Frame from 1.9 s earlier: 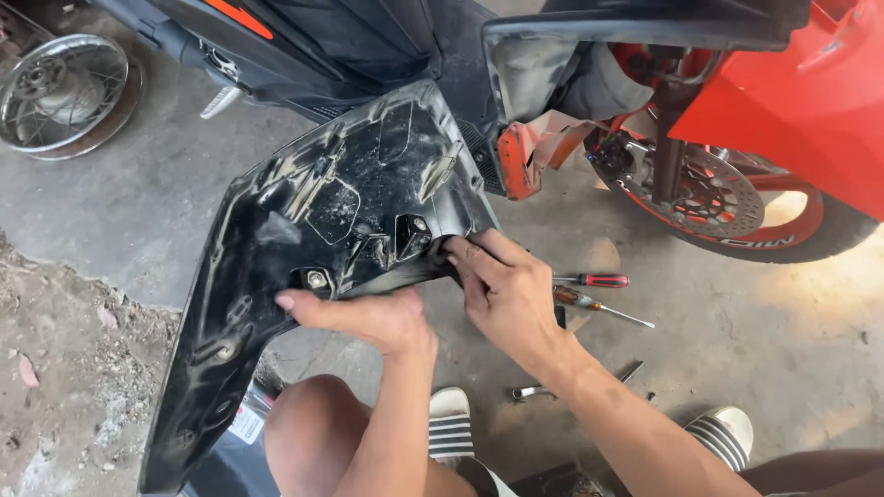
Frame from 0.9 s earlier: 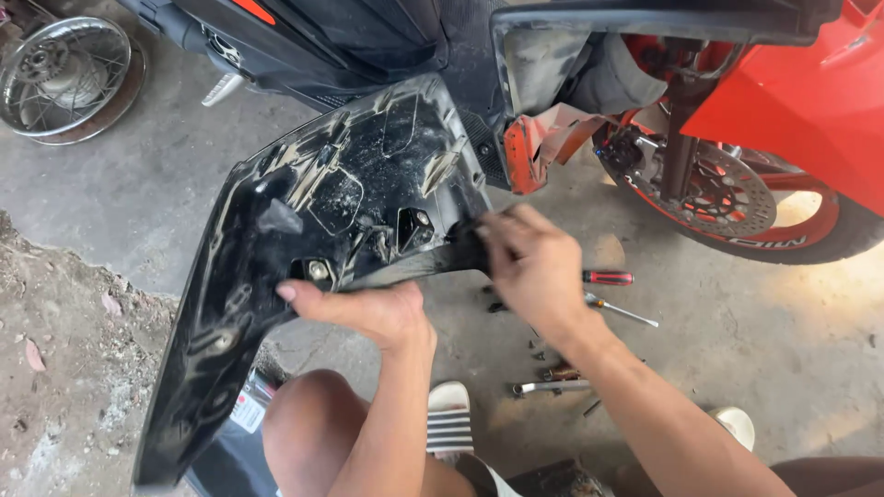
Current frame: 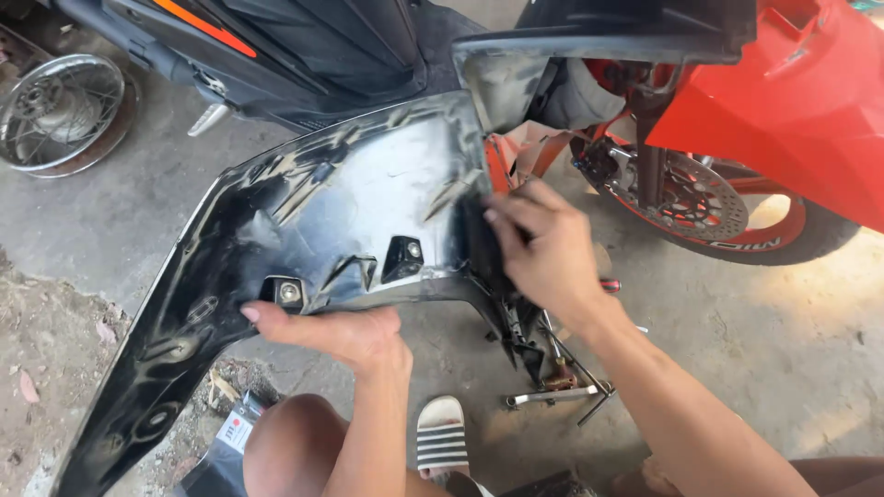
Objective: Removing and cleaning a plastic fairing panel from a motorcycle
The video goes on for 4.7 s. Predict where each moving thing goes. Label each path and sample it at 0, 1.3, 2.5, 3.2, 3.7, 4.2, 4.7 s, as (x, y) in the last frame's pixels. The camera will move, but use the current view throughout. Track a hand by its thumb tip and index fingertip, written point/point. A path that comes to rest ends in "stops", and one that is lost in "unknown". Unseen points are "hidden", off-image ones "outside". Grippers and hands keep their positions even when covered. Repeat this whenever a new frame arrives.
black plastic fairing panel: (318, 235) (352, 245) (388, 200) (402, 188) (406, 188) (403, 196) (441, 305)
dark cleaning rag: (497, 269) (563, 255) (654, 258) (643, 271) (621, 243) (592, 218) (600, 268)
left hand: (246, 304)/(247, 253) (250, 297)/(267, 254) (422, 266)/(388, 232) (445, 282)/(406, 238) (462, 299)/(422, 236) (466, 306)/(437, 253) (424, 327)/(447, 305)
right hand: (489, 214)/(484, 205) (560, 188)/(572, 155) (641, 138)/(615, 168) (606, 242)/(649, 260) (600, 253)/(611, 171) (584, 215)/(616, 219) (584, 215)/(565, 200)

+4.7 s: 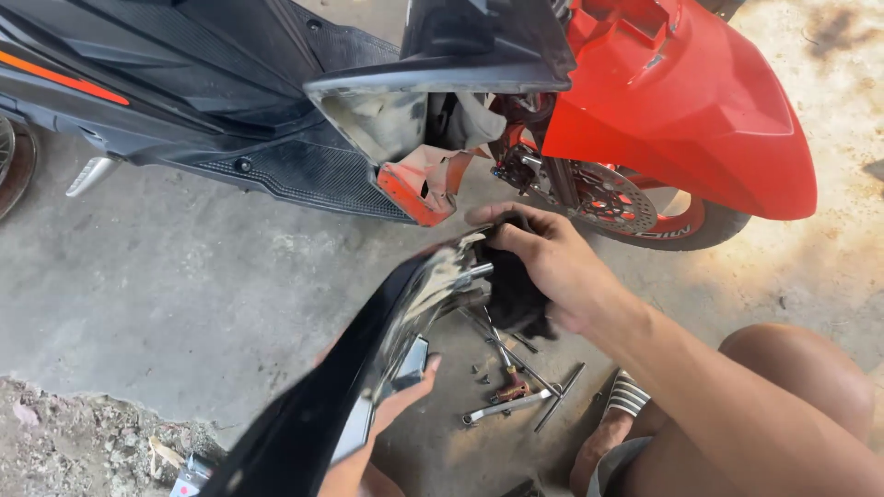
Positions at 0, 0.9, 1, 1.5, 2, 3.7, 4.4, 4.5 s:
black plastic fairing panel: (380, 338) (407, 357) (444, 357) (441, 354) (370, 354) (439, 363) (429, 360) (430, 361)
dark cleaning rag: (514, 287) (517, 302) (513, 303) (499, 302) (498, 285) (500, 376) (494, 402) (495, 403)
left hand: (379, 356)/(398, 331) (448, 355)/(409, 323) (433, 367)/(413, 320) (436, 372)/(412, 342) (430, 321)/(385, 288) (481, 407)/(446, 401) (470, 477)/(427, 373) (470, 468)/(428, 371)
right hand: (491, 237)/(472, 224) (476, 274)/(464, 220) (491, 260)/(479, 219) (486, 226)/(470, 244) (490, 245)/(480, 235) (469, 339)/(446, 284) (466, 373)/(424, 287) (459, 365)/(427, 287)

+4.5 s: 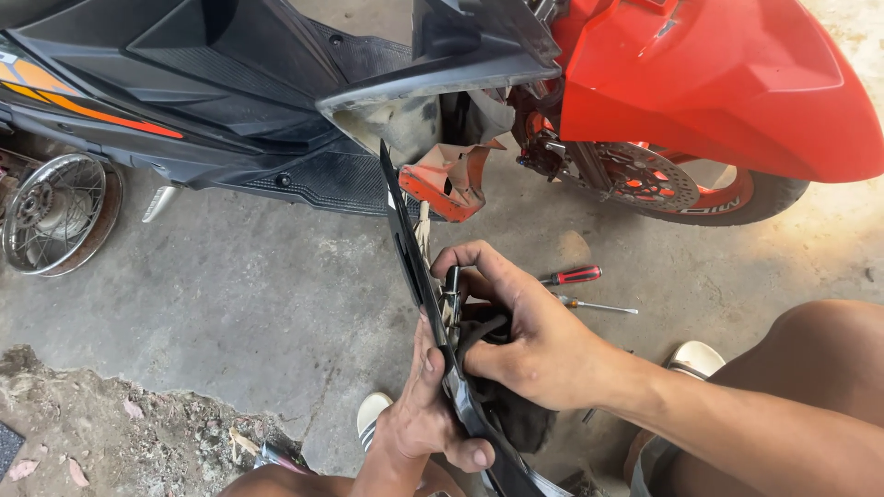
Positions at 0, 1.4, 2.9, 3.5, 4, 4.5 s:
black plastic fairing panel: (445, 352) (449, 352) (449, 355) (466, 338) (444, 350) (441, 353)
dark cleaning rag: (508, 393) (512, 340) (511, 342) (526, 340) (502, 330) (511, 371)
left hand: (493, 455)/(440, 362) (460, 444)/(430, 360) (455, 391)/(455, 340) (496, 483)/(485, 399) (479, 390)/(438, 388) (473, 422)/(435, 413)
right hand: (473, 356)/(436, 280) (480, 299)/(455, 247) (483, 287)/(455, 288) (486, 290)/(473, 292) (473, 281)/(464, 282) (476, 344)/(430, 286)

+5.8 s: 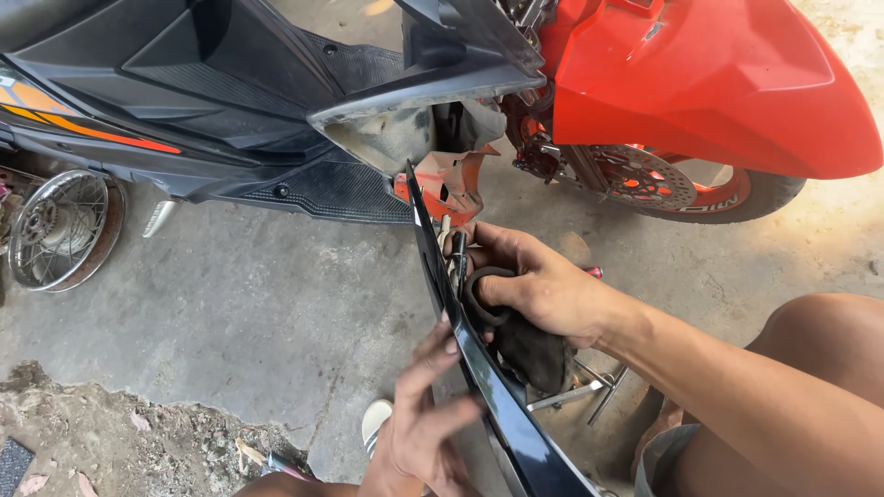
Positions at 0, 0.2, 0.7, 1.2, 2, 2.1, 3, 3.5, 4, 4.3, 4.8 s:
black plastic fairing panel: (470, 352) (456, 346) (433, 333) (441, 343) (434, 338) (438, 337) (429, 337) (428, 336) (431, 336) (421, 342) (425, 336)
dark cleaning rag: (522, 342) (509, 346) (492, 361) (494, 350) (485, 354) (485, 354) (488, 344) (480, 333) (476, 333) (487, 355) (484, 336)
left hand: outside/(479, 403) (488, 487)/(468, 354) (492, 434)/(482, 405) (484, 421)/(470, 371) (468, 389)/(418, 273) (475, 390)/(421, 277) (470, 383)/(409, 278) (471, 387)/(411, 285) (475, 391)/(405, 284) (468, 365)/(387, 273) (465, 399)/(389, 291)
right hand: (481, 299)/(436, 251) (475, 302)/(435, 253) (469, 326)/(424, 284) (475, 306)/(436, 275) (465, 325)/(425, 249) (463, 309)/(432, 260) (458, 306)/(427, 267) (465, 293)/(430, 275) (455, 293)/(427, 275) (465, 318)/(411, 266) (458, 289)/(425, 276)

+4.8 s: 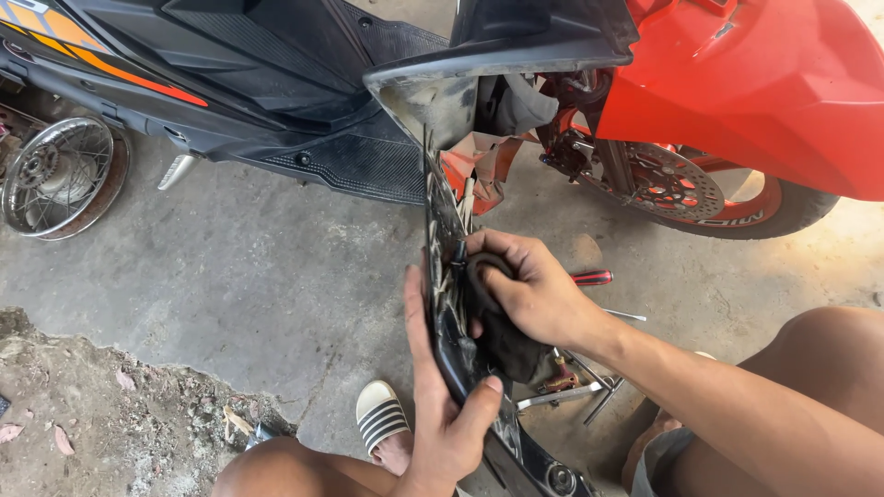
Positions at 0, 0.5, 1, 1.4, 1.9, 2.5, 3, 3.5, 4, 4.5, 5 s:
black plastic fairing panel: (453, 324) (440, 318) (448, 330) (460, 338) (461, 319) (462, 310) (452, 321) (452, 325) (455, 325) (461, 354) (464, 324)
dark cleaning rag: (506, 331) (504, 325) (501, 346) (497, 346) (471, 289) (476, 275) (472, 274) (478, 277) (476, 273) (481, 280) (486, 286)
left hand: (489, 391)/(418, 276) (462, 388)/(384, 275) (489, 387)/(418, 270) (497, 405)/(429, 287) (476, 353)/(443, 273) (437, 330)/(421, 271) (435, 342)/(437, 279) (434, 344)/(439, 281) (438, 341)/(446, 278) (447, 341)/(455, 319) (446, 337)/(451, 278)
right hand: (483, 281)/(451, 265) (470, 281)/(444, 264) (469, 308)/(446, 277) (472, 290)/(466, 287) (466, 291)/(464, 282) (465, 278)/(471, 265) (468, 274)/(490, 250) (481, 268)/(485, 242) (492, 275)/(485, 245) (466, 298)/(458, 290) (505, 264)/(488, 247)

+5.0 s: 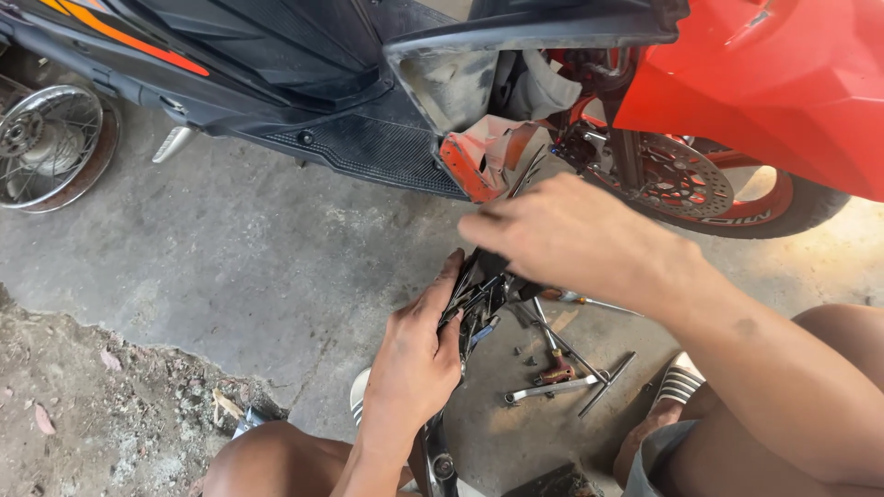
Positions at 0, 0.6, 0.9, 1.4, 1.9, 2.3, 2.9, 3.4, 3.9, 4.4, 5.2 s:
black plastic fairing panel: (470, 311) (451, 319) (452, 316) (453, 310) (452, 310) (457, 315) (465, 312) (470, 313) stops
dark cleaning rag: (495, 272) (453, 273) (461, 260) (469, 250) (469, 275) (474, 276) (484, 261) (487, 265) (483, 270) (506, 257) (494, 267)
left hand: (451, 324)/(458, 263) (429, 319)/(425, 249) (428, 313)/(415, 239) (432, 310)/(422, 247) (438, 318)/(423, 257) (452, 318)/(427, 260) (461, 333)/(437, 280) (472, 341)/(443, 288) (483, 304)/(463, 268) (490, 327)/(467, 263) (476, 319)/(451, 272)
right hand: (514, 251)/(499, 232) (457, 285)/(466, 258) (450, 278)/(463, 237) (450, 249)/(455, 235) (449, 261)/(442, 239) (449, 267)/(447, 255) (461, 232)/(453, 214) (464, 233)/(464, 224) (465, 241)/(458, 232) (484, 188)/(472, 207) (468, 240)/(462, 236)

